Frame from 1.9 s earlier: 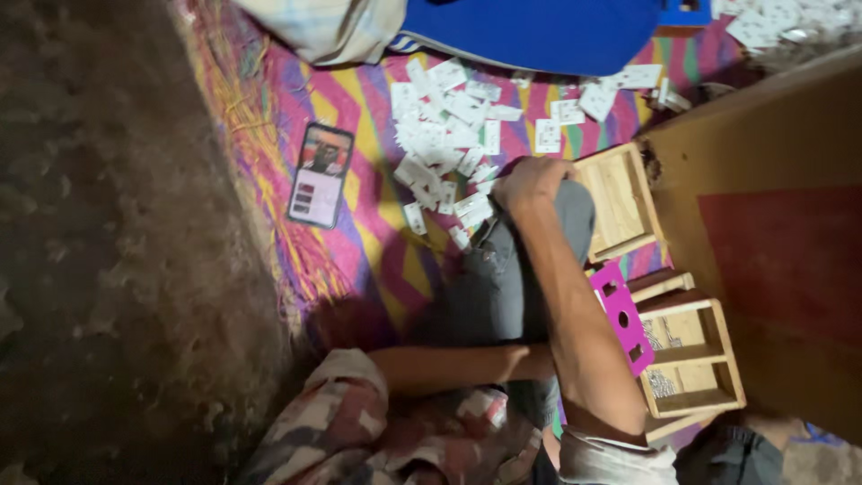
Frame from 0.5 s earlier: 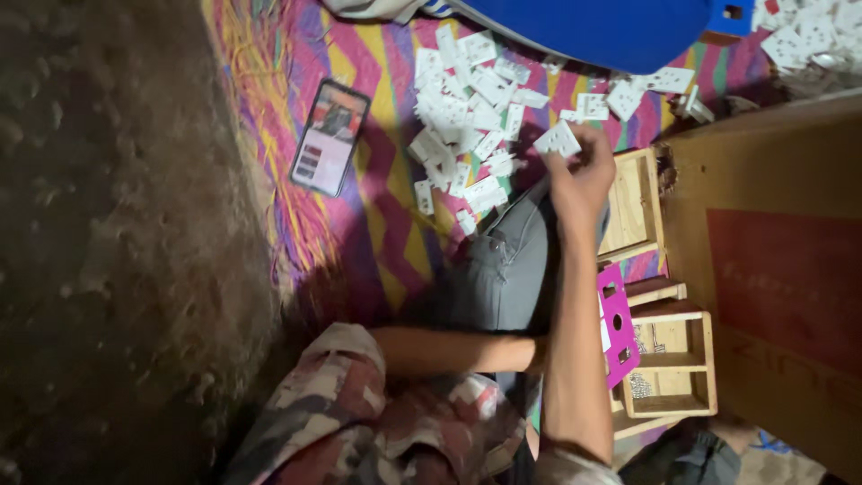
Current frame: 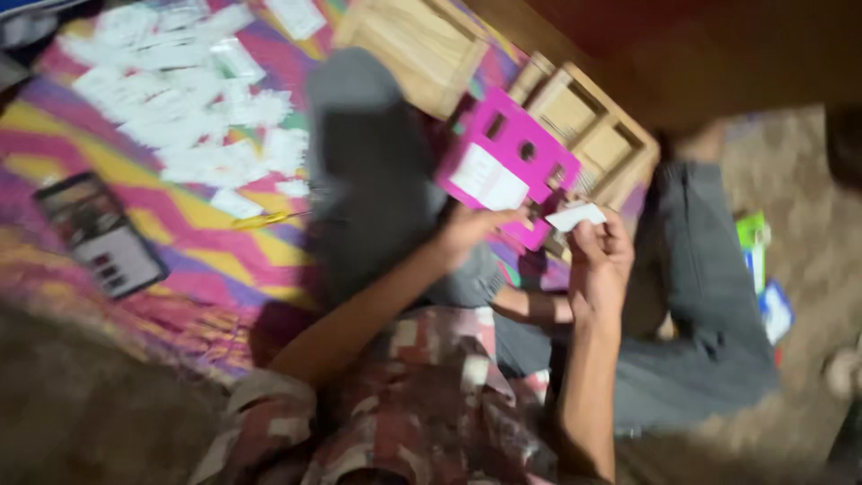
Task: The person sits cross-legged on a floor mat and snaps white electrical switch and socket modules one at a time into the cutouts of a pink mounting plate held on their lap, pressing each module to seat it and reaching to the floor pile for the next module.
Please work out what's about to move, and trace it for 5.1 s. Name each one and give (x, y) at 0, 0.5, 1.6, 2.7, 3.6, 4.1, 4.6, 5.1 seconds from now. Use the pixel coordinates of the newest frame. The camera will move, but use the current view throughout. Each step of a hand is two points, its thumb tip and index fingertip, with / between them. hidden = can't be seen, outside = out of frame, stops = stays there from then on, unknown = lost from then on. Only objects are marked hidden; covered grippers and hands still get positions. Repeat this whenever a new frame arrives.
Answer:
pink mounting plate: (509, 168) (496, 180) stops
white socket module: (575, 216) (534, 240) (526, 226) (513, 230) (506, 227) stops
left hand: (520, 214)/(522, 201) (497, 225)/(492, 214) (506, 230)/(502, 209) (504, 234)/(501, 231) (505, 233)/(500, 201) stops
right hand: (581, 222)/(586, 207) (549, 249)/(557, 233) (539, 250)/(531, 241) (512, 253)/(490, 258) (575, 178)/(589, 165) (547, 162)/(558, 167) (547, 159)/(561, 160) (593, 210)/(592, 211)

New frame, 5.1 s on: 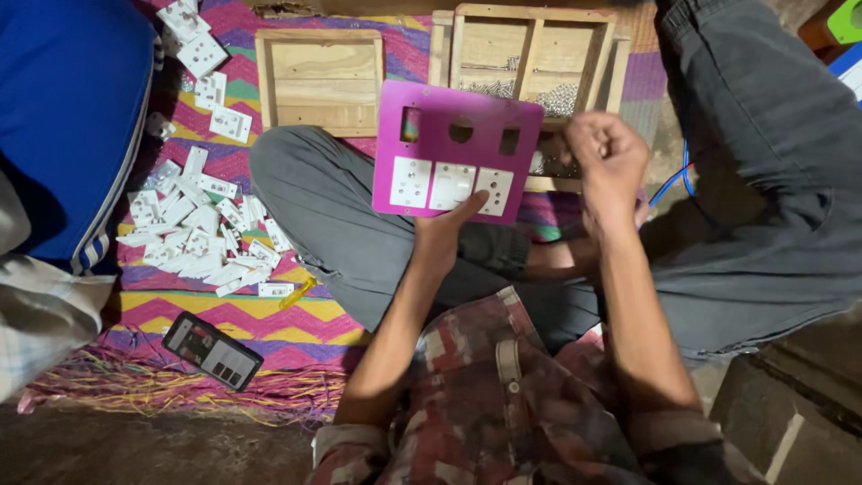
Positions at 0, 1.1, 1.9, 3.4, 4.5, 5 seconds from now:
pink mounting plate: (457, 152) (466, 156) (548, 150) (438, 160) (466, 166) (469, 169)
white socket module: (493, 191) (501, 194) (583, 183) (407, 130) (442, 131) (447, 132)
left hand: (483, 199)/(471, 175) (493, 202)/(484, 184) (557, 277)/(551, 247) (388, 167)/(419, 149) (418, 167)/(449, 154) (424, 167)/(449, 153)
right hand: (568, 127)/(567, 129) (509, 186)/(525, 170) (622, 148)/(601, 156) (551, 117)/(542, 108) (477, 140)/(476, 122) (470, 139)/(467, 120)

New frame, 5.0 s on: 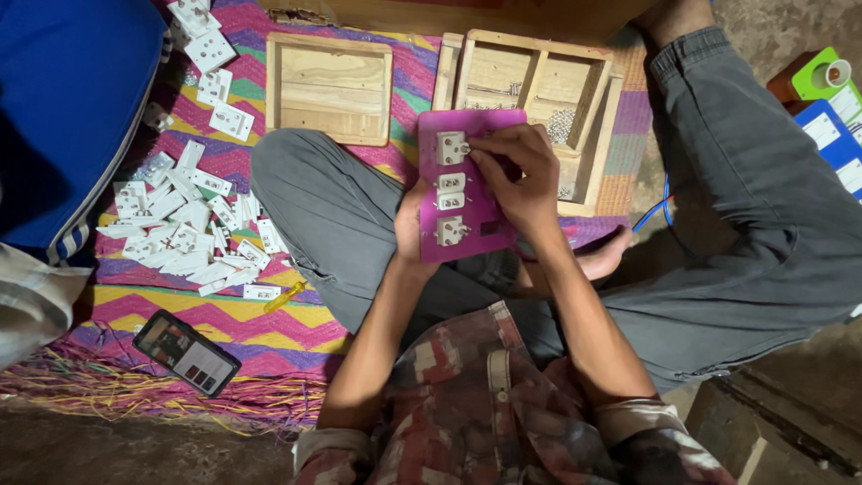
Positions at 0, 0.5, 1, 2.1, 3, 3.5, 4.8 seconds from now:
left hand: (427, 180)/(452, 169) (436, 190)/(460, 167) (437, 190)/(453, 156) (432, 182)/(461, 163) (429, 182)/(460, 168) (428, 179)/(465, 172) (441, 190)/(463, 163)
right hand: (476, 156)/(475, 138) (484, 159)/(486, 150) (479, 163)/(484, 150) (473, 186)/(490, 157) (480, 184)/(494, 161) (481, 181)/(500, 160) (487, 169)/(492, 154)

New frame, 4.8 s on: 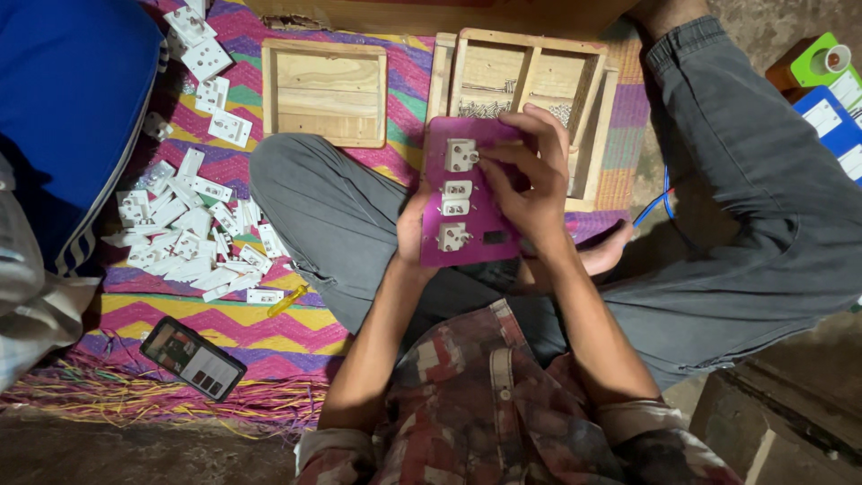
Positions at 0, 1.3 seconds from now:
right hand: (484, 167)/(488, 152) (489, 176)/(514, 149)

